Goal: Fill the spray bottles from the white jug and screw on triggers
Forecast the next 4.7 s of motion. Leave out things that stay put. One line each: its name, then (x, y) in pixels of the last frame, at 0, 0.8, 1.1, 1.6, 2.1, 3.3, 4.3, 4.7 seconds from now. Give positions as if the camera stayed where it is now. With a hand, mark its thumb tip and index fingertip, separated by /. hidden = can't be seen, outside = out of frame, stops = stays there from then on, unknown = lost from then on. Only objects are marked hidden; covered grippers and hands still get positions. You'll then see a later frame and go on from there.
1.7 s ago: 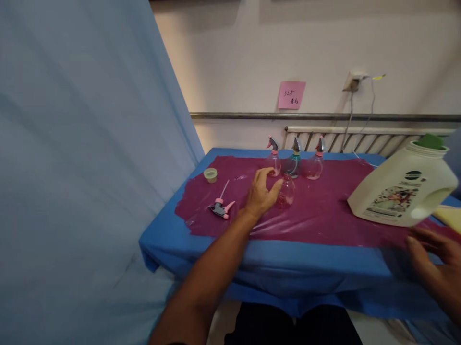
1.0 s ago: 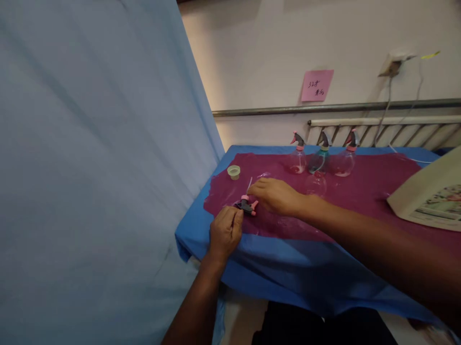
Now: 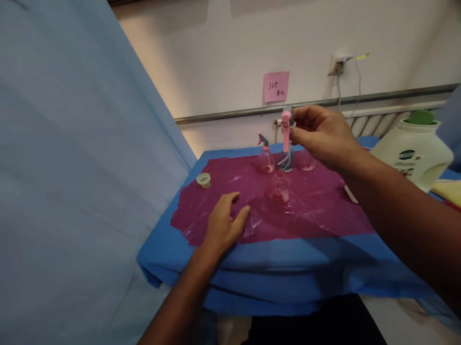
gray and pink spray trigger: (288, 125) (280, 152) (284, 160) (285, 162) (284, 162) stops
left hand: (245, 208)/(240, 195) (287, 182)/(279, 170) (287, 183)/(279, 170) (291, 185)/(279, 170) (289, 183)/(283, 166) (290, 183)/(283, 165) (287, 182)/(281, 165) (287, 179)/(283, 165)
right hand: (276, 133)/(281, 125) (274, 158)/(276, 153) (279, 168)/(276, 163) (282, 172)/(281, 166) (279, 172)/(284, 162) (287, 167)/(286, 154) (282, 170)/(283, 155) (279, 171)/(283, 154)

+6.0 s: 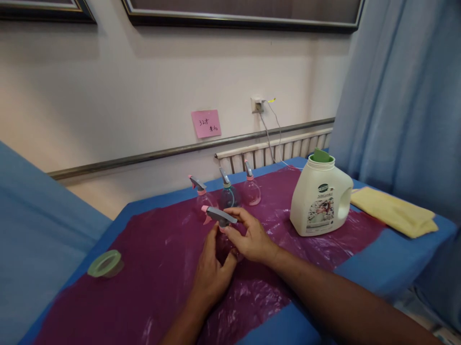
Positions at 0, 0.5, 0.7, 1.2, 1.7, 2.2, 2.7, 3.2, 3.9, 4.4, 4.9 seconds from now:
left hand: (235, 245)/(222, 222) (232, 246)/(220, 221) (235, 246)/(218, 219) (234, 245)/(218, 219) (234, 243)/(221, 221) (228, 241)/(216, 222) (226, 242)/(214, 222) (214, 241)/(215, 236) (204, 239)/(213, 234) (223, 242)/(219, 229) (226, 243)/(221, 230)
right hand: (223, 231)/(222, 213) (221, 235)/(221, 221) (221, 236)/(221, 224) (223, 234)/(219, 219) (221, 234)/(220, 220) (221, 237)/(220, 220) (221, 235)/(220, 222) (232, 221)/(226, 215) (236, 220)/(227, 216) (229, 228)/(222, 221) (227, 231)/(223, 225)

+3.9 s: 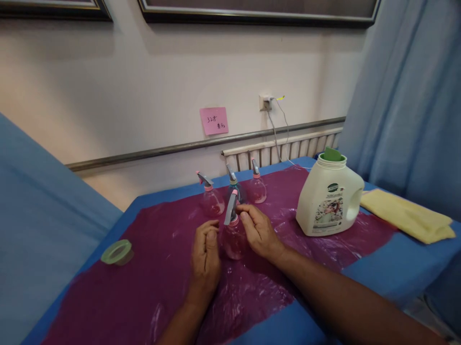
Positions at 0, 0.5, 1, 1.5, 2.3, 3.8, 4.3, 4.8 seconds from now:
left hand: (211, 232)/(219, 228) (229, 236)/(225, 224) stops
right hand: (242, 215)/(234, 211) (235, 222)/(228, 215) (233, 226)/(229, 219) stops

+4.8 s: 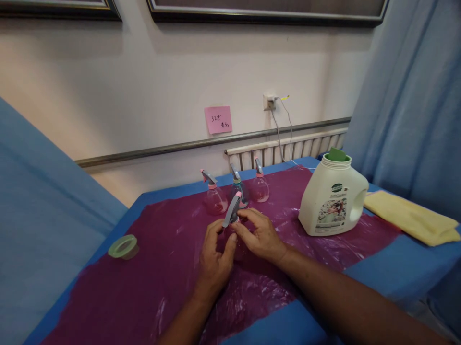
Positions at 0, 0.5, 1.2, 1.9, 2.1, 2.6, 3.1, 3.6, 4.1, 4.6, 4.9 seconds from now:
left hand: (232, 233)/(230, 222) (230, 233)/(228, 222) (232, 235)/(230, 222) (238, 238)/(235, 223) (239, 239)/(235, 224) (239, 240)/(234, 224) (242, 242)/(231, 220) (242, 241)/(236, 225) (245, 243)/(236, 225) (240, 242)/(235, 228) (238, 240)/(233, 227)
right hand: (234, 225)/(232, 219) (234, 226)/(232, 219) (236, 225)/(235, 217) (236, 225)/(241, 220) (237, 226)/(240, 221) (238, 227)/(238, 218) (244, 221)/(243, 215) (240, 227)/(240, 219) (239, 230)/(241, 219) (240, 229)/(237, 220) (238, 227)/(235, 220)

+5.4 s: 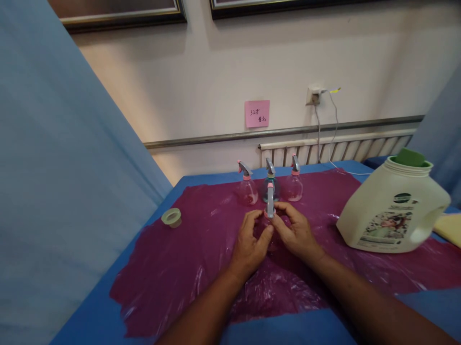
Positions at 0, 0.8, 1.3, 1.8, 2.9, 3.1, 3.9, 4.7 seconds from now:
gray and pink spray trigger: (270, 200) (294, 190) (297, 193) (303, 196) (308, 185) (308, 188) (274, 200) (272, 198)
clear pink spray bottle: (267, 228) (275, 222) (272, 221) (269, 215) (276, 212) (273, 215) (273, 232) (275, 232)
left hand: (269, 227)/(266, 214) (259, 216)/(258, 207) (257, 212)/(253, 208) (255, 211)/(253, 209) (265, 221)/(258, 220) (260, 217)/(256, 220) (272, 229)/(268, 214) (249, 221)/(237, 245)
right hand: (272, 215)/(269, 208) (284, 206)/(284, 198) (286, 210)/(285, 201) (286, 211)/(287, 202) (298, 194)/(292, 191) (293, 197)/(294, 195) (271, 219)/(271, 209) (268, 223)/(274, 202)

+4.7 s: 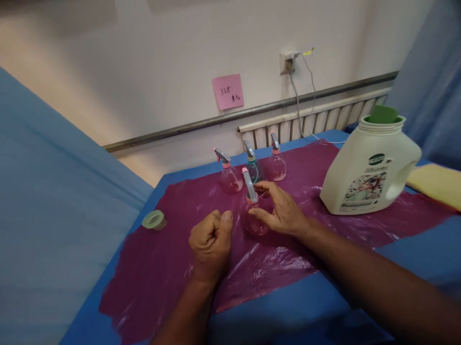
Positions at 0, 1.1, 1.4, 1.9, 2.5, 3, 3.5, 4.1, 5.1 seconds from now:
gray and pink spray trigger: (250, 186) (247, 188) (250, 192) (249, 193) (247, 196) stops
left hand: (227, 216)/(217, 242) (257, 211)/(246, 192) (263, 216)/(248, 193) (252, 210)/(252, 197) (248, 211)/(248, 198) (248, 211)/(248, 198) (249, 209)/(249, 198) (250, 208)/(249, 198) (247, 209)/(248, 199)
right hand: (249, 212)/(253, 189) (251, 213)/(249, 197) stops

